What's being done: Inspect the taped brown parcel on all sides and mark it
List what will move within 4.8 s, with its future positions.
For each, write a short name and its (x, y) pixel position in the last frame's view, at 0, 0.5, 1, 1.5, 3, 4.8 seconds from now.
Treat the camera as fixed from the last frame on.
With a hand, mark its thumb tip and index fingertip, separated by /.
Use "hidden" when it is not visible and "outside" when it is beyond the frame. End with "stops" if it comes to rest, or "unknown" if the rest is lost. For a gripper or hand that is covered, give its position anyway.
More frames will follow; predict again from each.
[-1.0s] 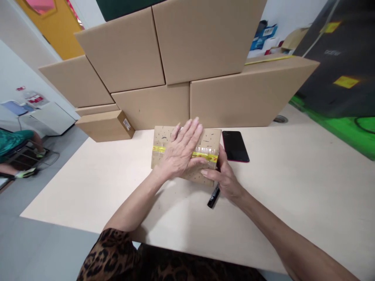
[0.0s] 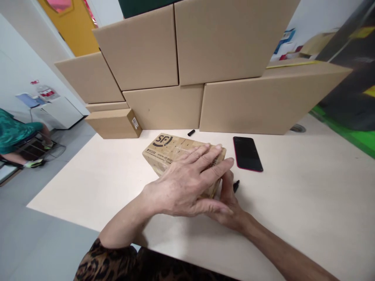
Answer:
brown parcel with yellow tape: (182, 160) (195, 163) (202, 165) (210, 162) (195, 146) (206, 159)
left hand: (233, 218)/(231, 160) (184, 180)/(189, 135) (181, 141)/(184, 126) (191, 139)/(192, 133) (161, 138)/(168, 136) (164, 142)/(175, 133)
right hand: (194, 203)/(223, 163) (200, 194)/(223, 155) (221, 174)/(232, 149) (233, 158)/(232, 146) (230, 166)/(228, 145) (229, 167)/(221, 151)

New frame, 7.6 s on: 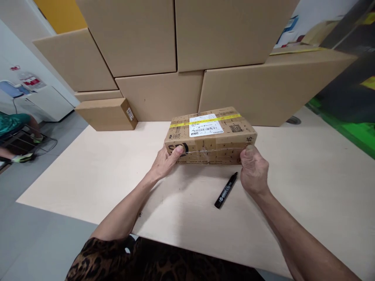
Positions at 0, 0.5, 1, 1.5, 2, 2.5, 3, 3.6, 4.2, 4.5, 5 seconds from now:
brown parcel with yellow tape: (210, 137) (203, 133) (211, 129) (201, 131) (207, 144) (211, 138) (201, 134) (204, 153) (204, 159) (213, 154) (197, 158)
left hand: (181, 145)/(184, 136) (169, 140)/(173, 126) (176, 146)/(163, 123) (195, 167)/(169, 134) (191, 172)/(204, 171) (189, 171)/(196, 152) (187, 150)/(183, 131) (182, 154)/(182, 132) (171, 166)/(178, 135) (178, 190)/(178, 129) (186, 187)/(183, 133)
right hand: (241, 147)/(232, 137) (247, 147)/(227, 139) (233, 152)/(234, 135) (221, 159)/(217, 143) (247, 139)/(225, 136) (238, 143)/(227, 138) (220, 160)/(224, 142) (216, 170)/(217, 143) (218, 188)/(231, 134) (225, 193)/(263, 131) (207, 189)/(245, 139)

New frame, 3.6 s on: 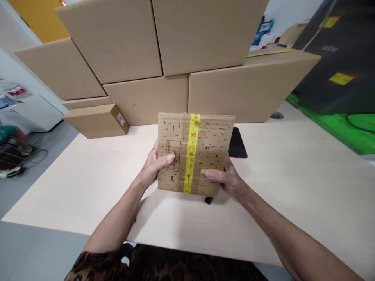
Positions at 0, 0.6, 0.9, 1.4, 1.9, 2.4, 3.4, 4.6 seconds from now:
brown parcel with yellow tape: (194, 154) (194, 160) (200, 155) (186, 159) (186, 161) (190, 151) (188, 143) (194, 145)
black marker pen: (209, 200) (209, 200) (209, 200) (209, 200) (209, 200) (209, 200) (209, 200) (286, 151)
left hand: (172, 157)/(173, 135) (162, 169)/(168, 137) (170, 193)/(166, 132) (178, 189)/(169, 136) (179, 182)/(177, 140) (165, 172)/(151, 122) (172, 161)/(155, 123) (175, 169)/(157, 124)
right hand: (206, 170)/(207, 143) (208, 187)/(217, 134) (215, 191)/(243, 129) (200, 188)/(229, 138) (199, 191)/(218, 142) (206, 177)/(226, 128) (223, 175)/(215, 173) (237, 139)/(239, 143)

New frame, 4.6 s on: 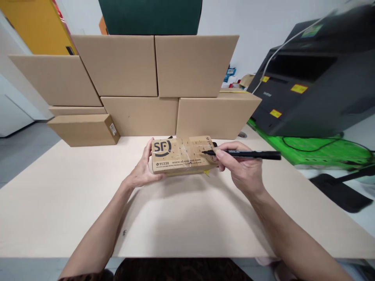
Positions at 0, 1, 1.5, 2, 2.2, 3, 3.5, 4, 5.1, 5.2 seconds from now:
brown parcel with yellow tape: (183, 155) (181, 156) (179, 154) (179, 152) (178, 152) (174, 152) (167, 153) (167, 153) (178, 151) (179, 152)
black marker pen: (243, 155) (227, 180) (222, 176) stops
smartphone with red case: (214, 145) (214, 145) (213, 152) (211, 147) (211, 145) (204, 150) (180, 157) (190, 155) (233, 152) (233, 151)
right hand: (216, 149)/(218, 153) (237, 177)/(227, 180) (205, 155)/(217, 145) unknown

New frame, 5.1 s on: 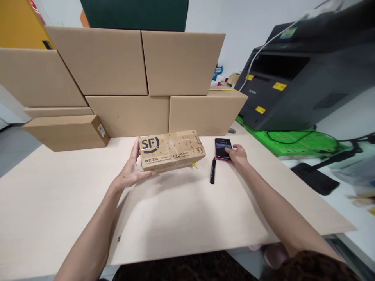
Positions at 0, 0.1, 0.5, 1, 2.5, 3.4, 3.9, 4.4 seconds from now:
brown parcel with yellow tape: (172, 151) (172, 151) (172, 151) (172, 151) (176, 156) (181, 161) (179, 165) (176, 162)
right hand: (222, 144)/(228, 144) (220, 145)/(228, 144) (215, 150)/(228, 145) (221, 150)/(224, 148) (209, 142)/(198, 135) (200, 150)/(189, 148) (212, 154)/(200, 142) (194, 179)/(200, 143)

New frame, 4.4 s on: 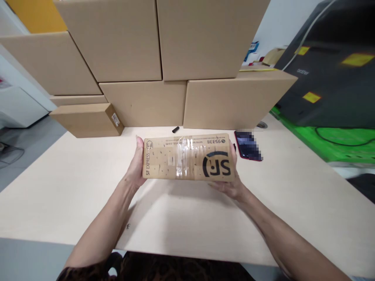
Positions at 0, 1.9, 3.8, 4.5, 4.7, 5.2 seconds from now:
brown parcel with yellow tape: (189, 158) (200, 143) (194, 139) (198, 133) (200, 134) (182, 149)
left hand: (141, 133)/(167, 136) (161, 143)/(174, 147) (173, 151)/(173, 144) (188, 177)/(185, 155) (189, 174)/(187, 158) (156, 144)/(169, 141)
right hand: (208, 179)/(218, 137) (239, 142)/(227, 132) (219, 150)/(222, 133) (205, 155)/(214, 141) (208, 152)/(214, 143) (206, 167)/(199, 148)

